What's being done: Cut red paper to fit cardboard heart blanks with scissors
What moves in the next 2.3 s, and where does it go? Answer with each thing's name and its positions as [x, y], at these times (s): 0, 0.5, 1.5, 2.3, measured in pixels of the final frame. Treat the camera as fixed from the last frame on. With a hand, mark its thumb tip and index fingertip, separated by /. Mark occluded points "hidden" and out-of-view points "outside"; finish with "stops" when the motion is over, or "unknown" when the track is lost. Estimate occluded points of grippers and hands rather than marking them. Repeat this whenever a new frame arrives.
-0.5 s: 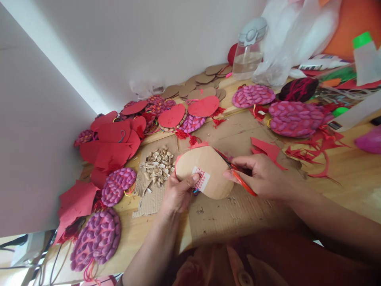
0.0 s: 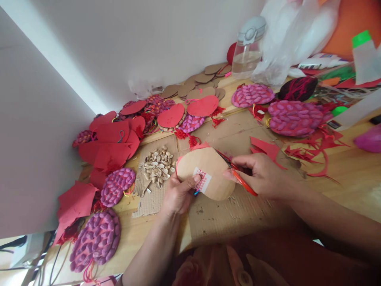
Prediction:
cardboard heart with red paper backing: [206, 172] [205, 173] [196, 166] [204, 174]
orange-handled scissors: [238, 173] [238, 173] [248, 157] [252, 159]
left hand: [201, 176]/[194, 160] [201, 176]/[193, 161] [196, 173]/[190, 169] [196, 185]/[198, 177]
right hand: [222, 177]/[247, 179] [223, 178]/[247, 180] [226, 169]/[231, 159] [234, 165]/[228, 155]

